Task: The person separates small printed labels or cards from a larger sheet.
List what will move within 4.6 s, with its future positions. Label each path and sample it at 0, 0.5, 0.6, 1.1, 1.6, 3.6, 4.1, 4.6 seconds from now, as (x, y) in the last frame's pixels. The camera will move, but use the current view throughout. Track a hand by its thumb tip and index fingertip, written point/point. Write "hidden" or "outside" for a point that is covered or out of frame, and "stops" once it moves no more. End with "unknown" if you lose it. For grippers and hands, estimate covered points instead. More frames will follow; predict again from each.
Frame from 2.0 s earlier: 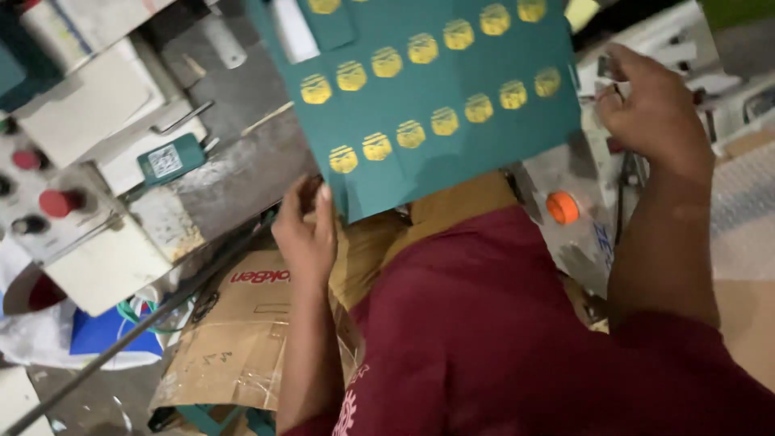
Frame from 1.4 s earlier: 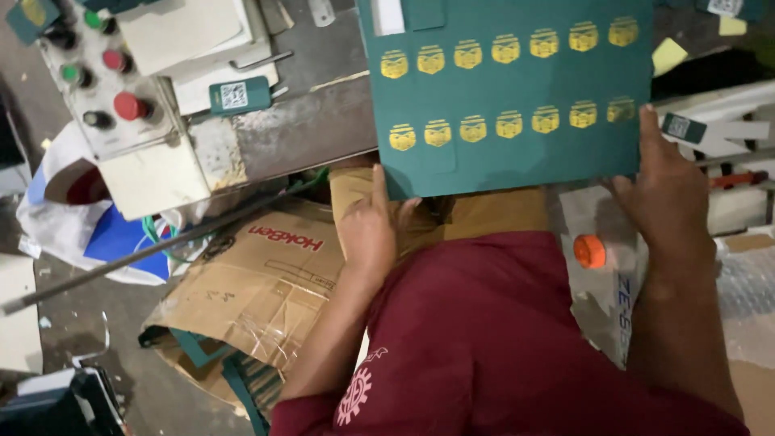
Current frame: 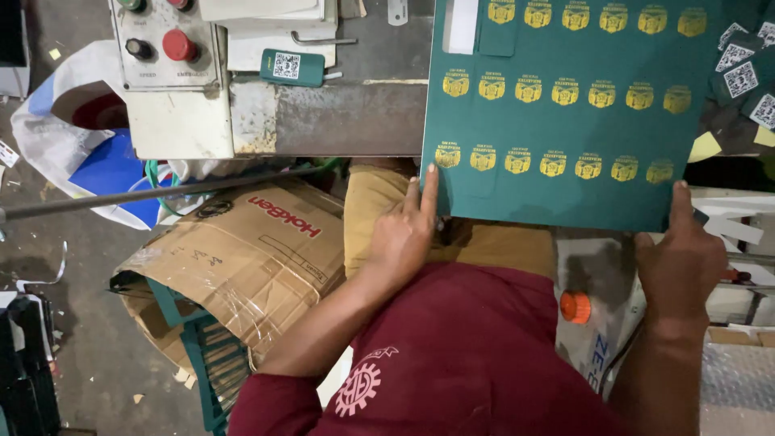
stack of green die-cut sheets with gold logos: (563, 97) (569, 86) (569, 83) (577, 86) (563, 97) (527, 105) (528, 105) (547, 106)
left hand: (418, 210)/(426, 165) (440, 211)/(414, 157) (439, 211)/(415, 158) (454, 214)/(430, 151) (554, 27)/outside outside/(500, 3) outside outside
right hand: (637, 230)/(681, 192) (716, 129)/(760, 80) (691, 59)/(705, 22) outside outside unknown

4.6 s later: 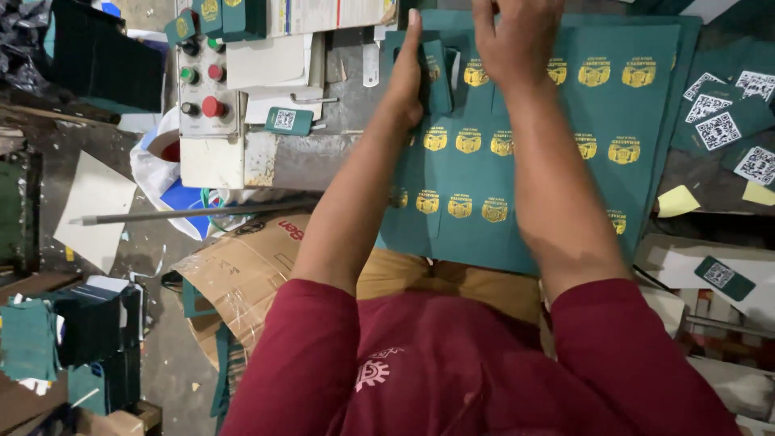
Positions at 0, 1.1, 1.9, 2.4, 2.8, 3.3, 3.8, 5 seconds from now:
stack of green die-cut sheets with gold logos: (509, 145) (520, 129) (530, 140) (534, 125) (532, 128) hidden hidden (493, 112)
small stack of green cards with gold logo: (437, 78) (393, 71) (423, 101) (546, 85) (525, 96) (537, 83) (541, 81) (517, 137)
left hand: (413, 16)/(450, 25) (415, 7)/(440, 20) (422, 14)/(450, 39) (436, 11)/(456, 33) (451, 5)/(456, 27) unknown

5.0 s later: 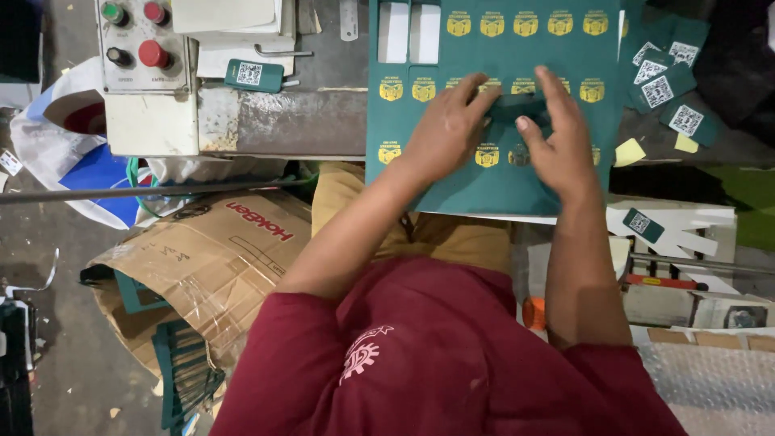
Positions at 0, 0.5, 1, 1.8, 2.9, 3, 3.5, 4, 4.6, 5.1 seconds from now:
stack of green die-cut sheets with gold logos: (496, 73) (496, 73) (496, 73) (496, 73) (496, 73) (496, 73) (496, 73) (496, 73) (496, 73) (507, 87)
small stack of green cards with gold logo: (513, 107) (509, 103) (502, 94) (510, 103) outside outside outside outside hidden hidden
left hand: (484, 123)/(498, 87) (485, 123)/(482, 73) (475, 117)/(475, 68) (481, 102)/(474, 59) (319, 89)/(309, 80) (323, 96)/(312, 87) (328, 104)/(318, 94) (328, 101)/(320, 90) (323, 93)/(314, 85) (354, 68)/(343, 55)
right hand: (521, 121)/(535, 75) (515, 122)/(531, 74) (516, 116)/(524, 74) (534, 108)/(545, 77) outside outside outside outside outside outside

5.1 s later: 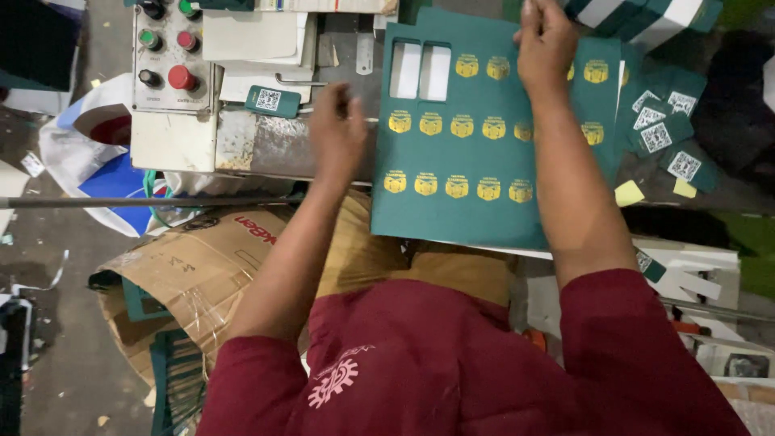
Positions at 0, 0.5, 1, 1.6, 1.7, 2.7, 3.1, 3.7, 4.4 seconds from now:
stack of green die-cut sheets with gold logos: (496, 128) (526, 136) (529, 144) (513, 148) (513, 150) (518, 147) (513, 146) (520, 146) (496, 152)
left hand: (358, 101)/(348, 88) (489, 75)/(454, 51) (472, 54)/(453, 62) (458, 52)/(438, 68) (459, 50)/(442, 67) (461, 38)/(462, 58) (464, 42)/(452, 71) (454, 34)/(467, 50) (437, 29)/(453, 46)
right hand: (529, 4)/(525, 5) (521, 8)/(526, 1) (520, 27)/(530, 12) (512, 34)/(521, 48) (513, 35)/(520, 49) (515, 37)/(520, 31) (521, 38)/(519, 56) (521, 33)/(518, 43) (452, 76)/(462, 66)

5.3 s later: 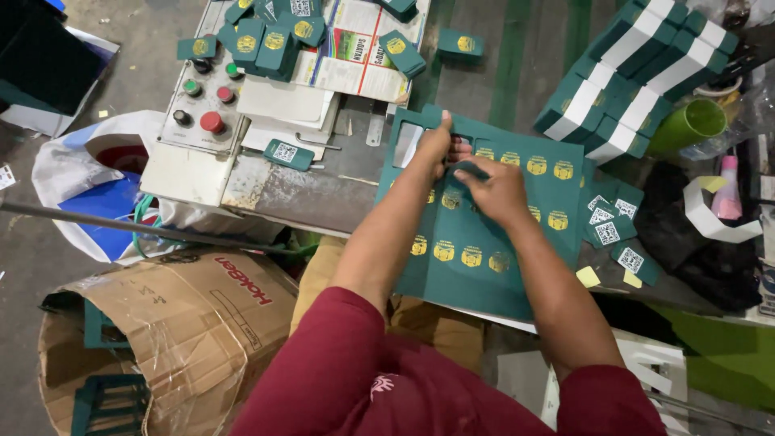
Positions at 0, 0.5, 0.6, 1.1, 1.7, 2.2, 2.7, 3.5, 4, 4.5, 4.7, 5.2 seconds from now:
stack of green die-cut sheets with gold logos: (475, 218) (479, 202) (480, 201) (475, 203) (482, 201) (485, 208) stops
small stack of green cards with gold logo: (467, 173) (526, 164) (522, 166) (519, 168) (522, 169) (520, 184) (510, 209) (507, 213) (500, 129) (463, 97) stops
left hand: (447, 113)/(461, 140) (446, 106)/(459, 135) (450, 106)/(463, 137) (469, 122)/(459, 136) (479, 143)/(463, 144) (510, 193)/(500, 168) (494, 219)/(493, 177) (484, 208)/(490, 188) (371, 159)/(359, 146) (366, 175)/(354, 160) stops
right hand: (458, 174)/(463, 159) (535, 152)/(534, 155) (535, 157)/(535, 158) (535, 162)/(538, 164) (532, 161)/(534, 164) (531, 185)/(531, 176) (509, 224)/(531, 189) (526, 218)/(536, 194) (521, 131)/(522, 122) (481, 95)/(489, 91) (477, 96)/(485, 93) (482, 92)/(491, 90)

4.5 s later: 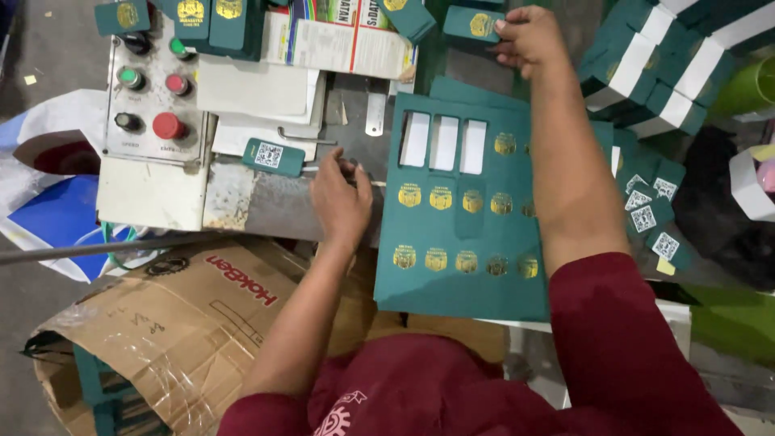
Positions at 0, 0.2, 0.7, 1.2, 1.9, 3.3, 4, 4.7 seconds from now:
stack of green die-cut sheets with gold logos: (499, 203) (499, 203) (499, 203) (499, 203) (522, 207) (500, 211) (503, 211) (510, 215)
left hand: (359, 168)/(340, 149) (360, 169)/(341, 149) (361, 169)/(341, 148) (364, 162)/(346, 142) (525, 153)/(501, 126) (480, 100)/(475, 114) (508, 112)/(486, 133) (516, 118)/(501, 131)
right hand: (498, 22)/(509, 15) (493, 22)/(503, 17) (500, 17)/(511, 12) (584, 93)/(585, 94) (577, 116)/(579, 119) (573, 141)/(574, 141) (566, 134)/(562, 139) (569, 137)/(573, 136)

